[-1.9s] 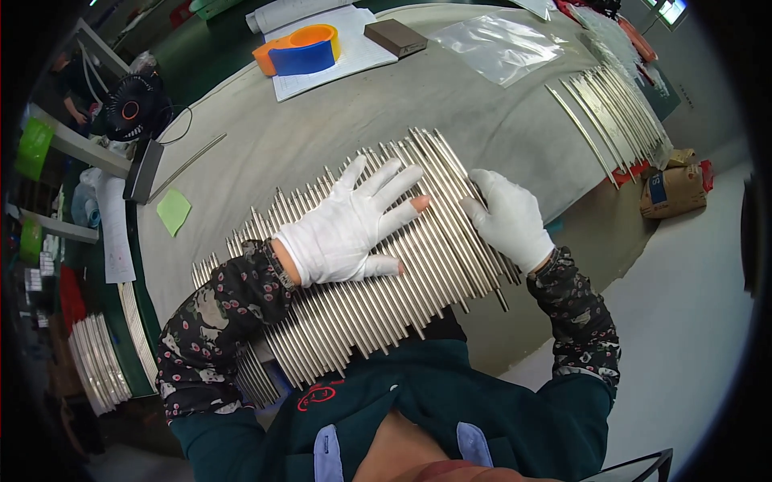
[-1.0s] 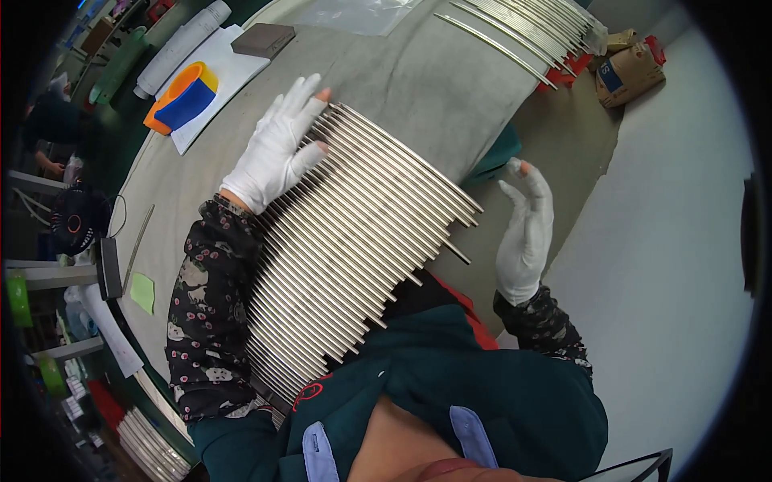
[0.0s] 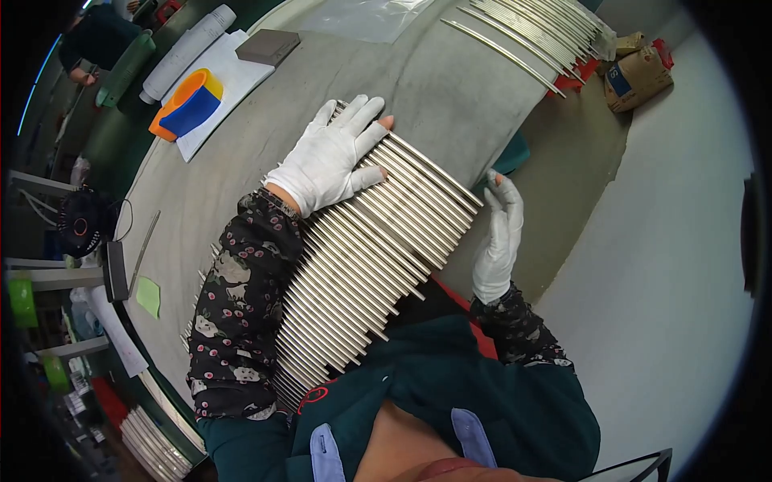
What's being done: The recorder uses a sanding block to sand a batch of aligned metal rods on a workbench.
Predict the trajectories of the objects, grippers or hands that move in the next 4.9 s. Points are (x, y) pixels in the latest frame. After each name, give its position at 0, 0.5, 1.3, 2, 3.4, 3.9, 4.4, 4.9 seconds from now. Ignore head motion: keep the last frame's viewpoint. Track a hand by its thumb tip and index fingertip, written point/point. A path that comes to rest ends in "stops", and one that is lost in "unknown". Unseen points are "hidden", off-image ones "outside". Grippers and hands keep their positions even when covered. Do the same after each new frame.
dark brown sanding block: (268, 47) (268, 47) (268, 47) (287, 23) (449, 174) (477, 197) (518, 234) (522, 204)
left hand: (386, 177)/(388, 119) (382, 186)/(382, 124) (384, 187)/(387, 129) (391, 186)/(389, 126) (391, 206)/(394, 144) (393, 203)/(393, 145) (393, 188)/(395, 130) (396, 183)/(398, 128)
right hand: (508, 206)/(501, 175) (471, 206)/(474, 182) (478, 125)/(486, 89) (303, 41)/outside (460, 207)/(448, 164) (477, 219)/(468, 179) (522, 251)/(518, 211) (519, 232)/(521, 189)

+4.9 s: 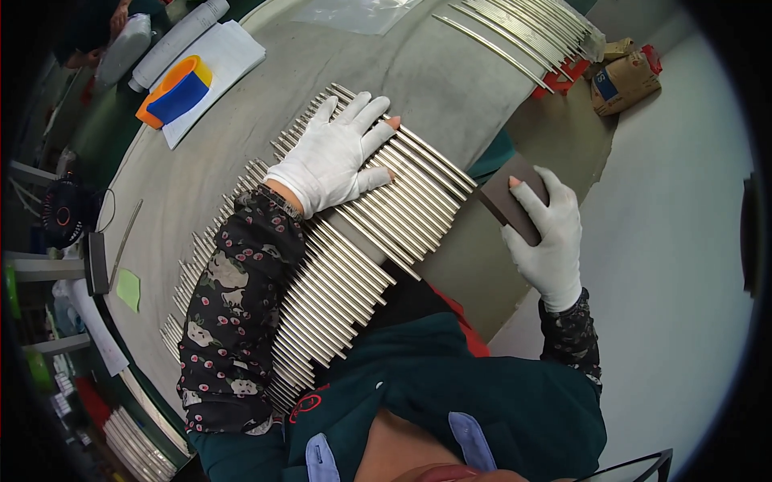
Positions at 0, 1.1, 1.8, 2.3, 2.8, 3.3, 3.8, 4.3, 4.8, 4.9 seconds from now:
dark brown sanding block: (516, 198) (500, 227) (525, 240) (507, 229) (469, 251) (487, 215) (490, 272) (454, 277) (416, 301) (423, 303)
batch of aligned metal rods: (316, 241) hidden hidden (310, 246) (308, 253) (311, 247) (307, 253) stops
right hand: (511, 227)/(515, 183) (490, 259)/(493, 216) (517, 257)/(520, 218) (501, 255)/(506, 215) (463, 277)/(467, 234) (480, 240)/(489, 199) (492, 287)/(492, 248) (456, 301)/(456, 260) (431, 323)/(424, 283) (438, 324)/(431, 283)

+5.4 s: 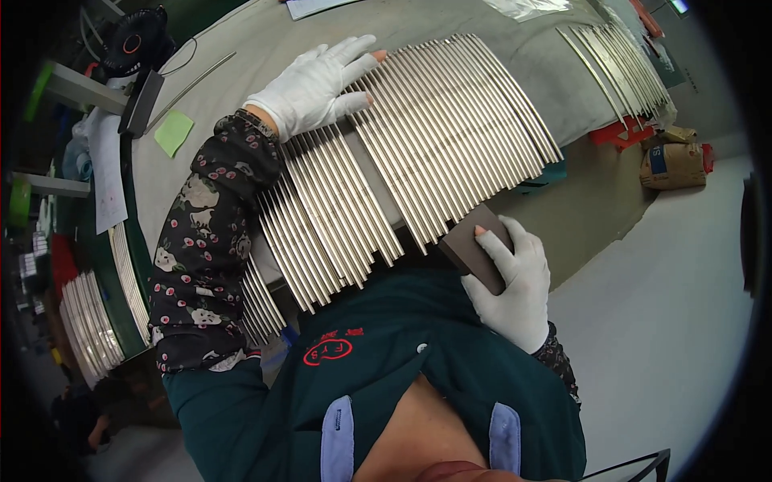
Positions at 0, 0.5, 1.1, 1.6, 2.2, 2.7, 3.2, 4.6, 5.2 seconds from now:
dark brown sanding block: (476, 246) (485, 240) (426, 271) (355, 312) (294, 319) (366, 308) (389, 293) (407, 290) (481, 229)
batch of aligned metal rods: (380, 169) (377, 168) (375, 166) (377, 155) (383, 145) (387, 151) (383, 156) (385, 158) (378, 151)
left hand: (369, 101)/(379, 53) (355, 161)/(369, 106) (280, 207)/(284, 126) (311, 185)/(313, 128) (271, 201)/(266, 150) (339, 212)/(345, 143) (308, 211)/(294, 156) (344, 209)/(357, 138) (360, 209)/(375, 193)
right hand: (470, 281)/(482, 235) (482, 274)/(484, 228) (432, 282)/(417, 280) (370, 323)/(355, 320) (321, 329)/(288, 330) (379, 317)/(368, 316) (403, 296)/(385, 300) (416, 301)/(404, 298) (485, 247)/(497, 228)

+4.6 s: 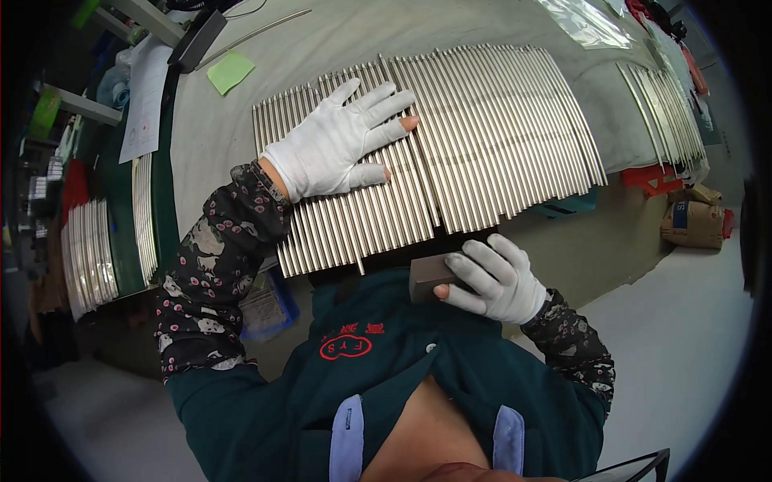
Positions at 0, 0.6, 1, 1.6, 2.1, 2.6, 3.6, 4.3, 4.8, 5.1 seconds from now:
dark brown sanding block: (439, 278) (525, 231) (608, 217) (642, 222) (617, 194) (612, 197) (617, 195) (615, 198) (613, 224) (599, 215)
single metal rod: (414, 142) (411, 141) (402, 143) (581, 112) (572, 112) (569, 111) (570, 113) (568, 113) (576, 121) hidden
left hand: (393, 184)/(419, 119) (407, 188)/(428, 176) (407, 188)/(418, 180) (594, 151)/(600, 150) (591, 159)/(593, 154) (588, 160)/(591, 153) (595, 161)/(590, 158) (586, 162)/(591, 155) (567, 153)/(583, 146) (544, 143)/(565, 112)
right hand: (443, 293)/(437, 285) (521, 251)/(548, 229) (585, 234)/(635, 216) (618, 235)/(666, 215) (602, 219)/(625, 184) (602, 222)/(614, 188) (605, 223)/(619, 186) (604, 222)/(618, 188) (601, 245)/(620, 215) (583, 238)/(603, 207)

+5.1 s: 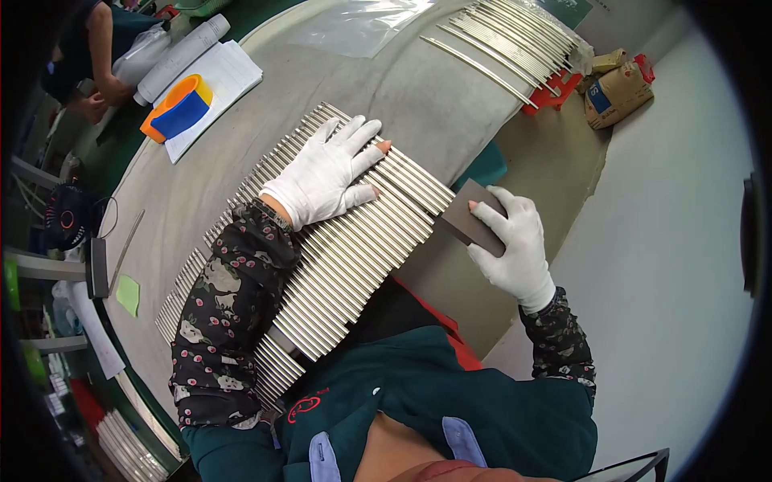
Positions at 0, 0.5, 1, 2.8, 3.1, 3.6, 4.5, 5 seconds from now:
dark brown sanding block: (476, 217) (482, 195) (444, 168) (503, 191) (454, 161) (510, 207) (466, 182) (509, 231)
left hand: (376, 193)/(384, 142) (378, 201)/(382, 142) (381, 202)/(381, 140) (399, 180)/(399, 125) (401, 180)/(398, 123) (406, 176)/(406, 117) (398, 202)/(406, 144) (395, 204)/(404, 143)
right hand: (475, 249)/(474, 209) (477, 230)/(481, 186) (454, 207)/(449, 165) (498, 221)/(503, 182) (458, 196)/(457, 155) (505, 236)/(510, 197) (464, 216)/(465, 172) (506, 251)/(512, 215)

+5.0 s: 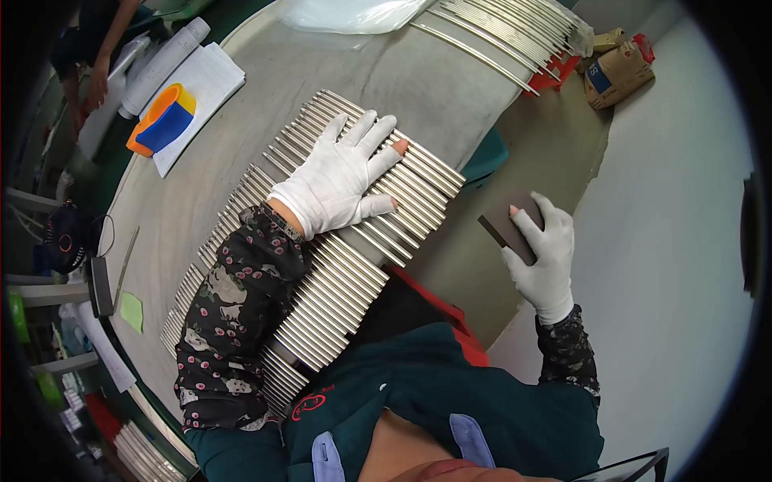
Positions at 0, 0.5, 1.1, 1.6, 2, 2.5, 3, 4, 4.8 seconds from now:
dark brown sanding block: (513, 229) (454, 172) (505, 209) (474, 189) (512, 225) (490, 203) (474, 229) (488, 254) (488, 230)
left hand: (393, 206)/(400, 140) (393, 210)/(399, 143) (394, 216)/(395, 146) (393, 215)/(396, 144) (392, 212)/(395, 143) (410, 181)/(407, 122) (383, 219)/(390, 150) (398, 181)/(397, 119) (367, 220)/(370, 152)
right hand: (510, 249)/(515, 212) (461, 207)/(455, 163) (502, 239)/(504, 198) (473, 220)/(468, 181) (510, 241)/(511, 207) (487, 234)/(488, 196) (472, 264)/(471, 223) (484, 277)/(487, 241) (482, 261)/(487, 221)

